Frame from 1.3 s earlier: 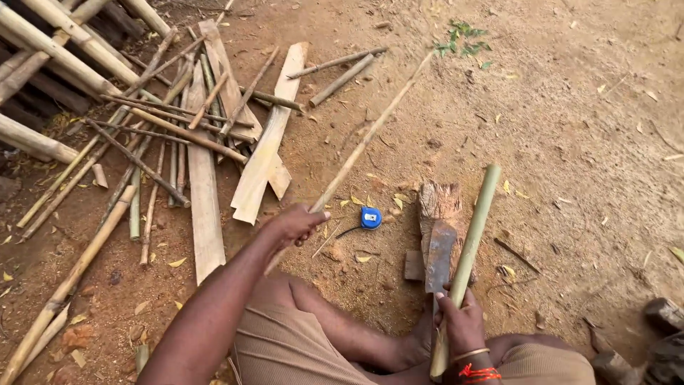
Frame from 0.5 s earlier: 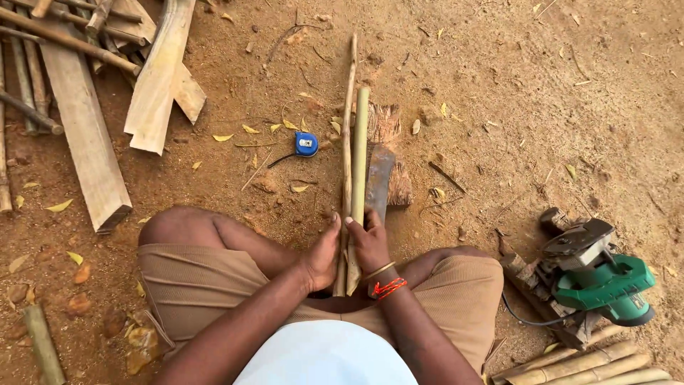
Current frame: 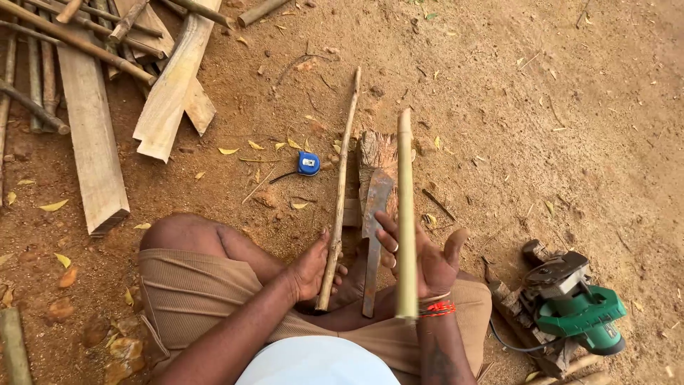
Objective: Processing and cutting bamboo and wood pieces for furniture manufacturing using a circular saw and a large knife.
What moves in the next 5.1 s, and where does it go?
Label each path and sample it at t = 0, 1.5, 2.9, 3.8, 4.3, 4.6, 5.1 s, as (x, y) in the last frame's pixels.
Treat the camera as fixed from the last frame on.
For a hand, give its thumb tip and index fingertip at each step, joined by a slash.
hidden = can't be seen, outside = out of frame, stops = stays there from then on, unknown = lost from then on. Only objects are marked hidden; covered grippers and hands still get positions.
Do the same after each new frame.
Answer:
thick pale green bamboo piece: (406, 214) (348, 202) (359, 213) (362, 210) stops
thin tan bamboo stick: (342, 187) (383, 157) (392, 173) stops
green circular saw: (575, 305) (567, 290) (440, 148) (427, 140) stops
left hand: (323, 226)/(342, 255) (340, 247)/(338, 232) (347, 254)/(340, 247) (351, 254)/(345, 248) stops
right hand: (442, 231)/(399, 206) (567, 302)/(615, 313) (475, 139)/(469, 147) (452, 127)/(454, 136) (451, 124)/(454, 134) stops

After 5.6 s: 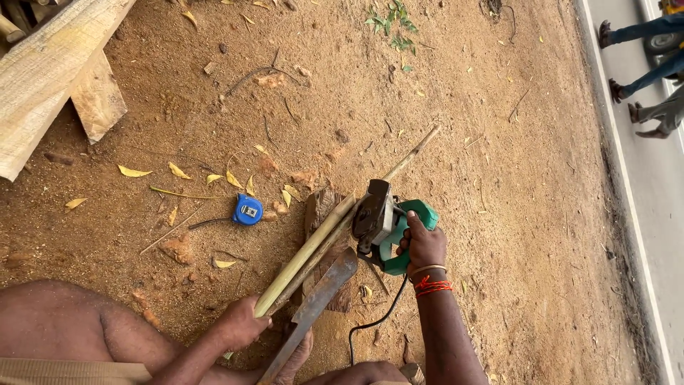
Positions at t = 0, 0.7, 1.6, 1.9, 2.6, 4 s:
thick pale green bamboo piece: (294, 268) (294, 269) (292, 269) (294, 266) (280, 257) (273, 251)
thin tan bamboo stick: (339, 233) (339, 233) (337, 234) (309, 265) (286, 268) (281, 266)
green circular saw: (392, 227) (392, 227) (392, 224) (392, 226) (487, 309) outside
left hand: (269, 322)/(264, 313) (269, 321)/(265, 311) (269, 322)/(262, 312) (268, 320)/(261, 308) (258, 311)/(255, 301) (247, 299)/(248, 283)
right hand: (410, 212)/(410, 224) (408, 213)/(408, 224) (405, 209)/(407, 221) (407, 210)/(409, 222) (521, 317)/(506, 317) (361, 213)/(367, 225)

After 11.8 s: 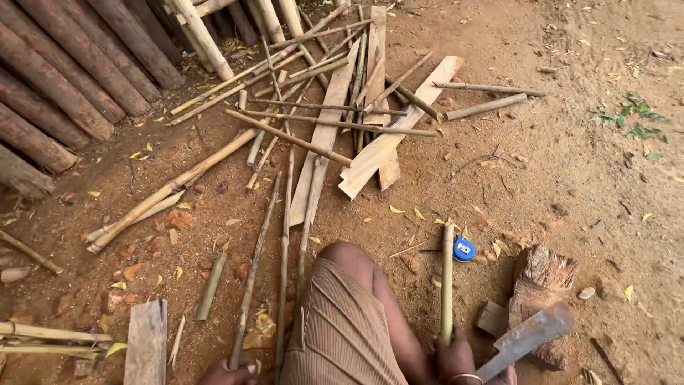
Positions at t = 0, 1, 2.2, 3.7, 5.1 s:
thick pale green bamboo piece: (448, 294) (499, 316) (478, 301) (486, 323) (487, 323)
thin dark brown bamboo stick: hidden (507, 293) (514, 291) (521, 312) (521, 307)
green circular saw: hidden outside outside (600, 277) (586, 273)
right hand: (435, 338)/(458, 324) (466, 337)/(467, 338) outside (635, 276)/(635, 288) (611, 267)/(613, 281)

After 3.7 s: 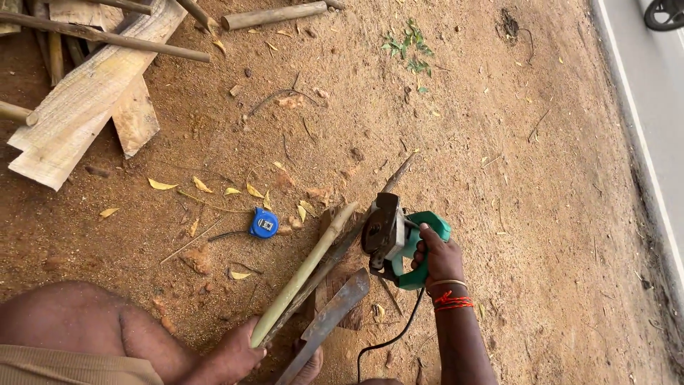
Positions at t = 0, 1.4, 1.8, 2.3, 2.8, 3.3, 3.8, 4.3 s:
thin dark brown bamboo stick: (329, 262) (329, 258) (326, 258) (325, 256) (326, 257) (305, 281) stops
green circular saw: (403, 242) (393, 238) (391, 233) (391, 228) (393, 226) (393, 230) (395, 228) (393, 208)
left hand: (265, 352)/(268, 324) (269, 347)/(266, 319) (269, 345)/(266, 320) (266, 345)/(261, 316) (267, 345)/(261, 316) (260, 343)/(257, 317) (260, 341)/(255, 332) (260, 345)/(252, 332)
right hand: (423, 226)/(422, 235) (406, 219)/(407, 232) (404, 215)/(406, 228) (403, 211)/(404, 223) (404, 208)/(404, 219) (409, 209)/(410, 223) (411, 206)/(413, 219) (407, 187)/(411, 200)

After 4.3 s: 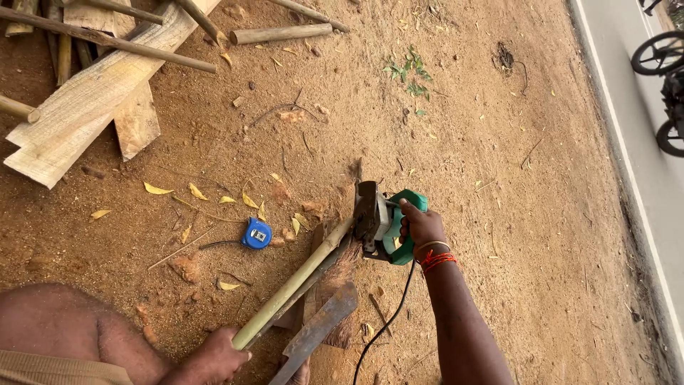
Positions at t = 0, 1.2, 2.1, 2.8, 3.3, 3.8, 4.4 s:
thick pale green bamboo piece: (284, 293) (275, 254) hidden hidden (210, 274) (245, 272) (126, 171)
thin dark brown bamboo stick: (297, 293) (290, 266) outside hidden hidden hidden hidden
green circular saw: (388, 222) outside outside outside outside hidden hidden
large steel knife: (312, 336) (312, 336) (312, 336) (312, 336) (312, 336) (324, 357) (339, 382)
short dark bamboo offcut: (358, 180) (358, 180) hidden hidden (350, 195) (334, 187) hidden
left hand: (250, 356)/(243, 342) (255, 321)/(247, 314) unknown
right hand: (403, 202)/(406, 215) outside outside outside (355, 237)/(360, 230) (342, 229)/(338, 221) outside/(341, 376)

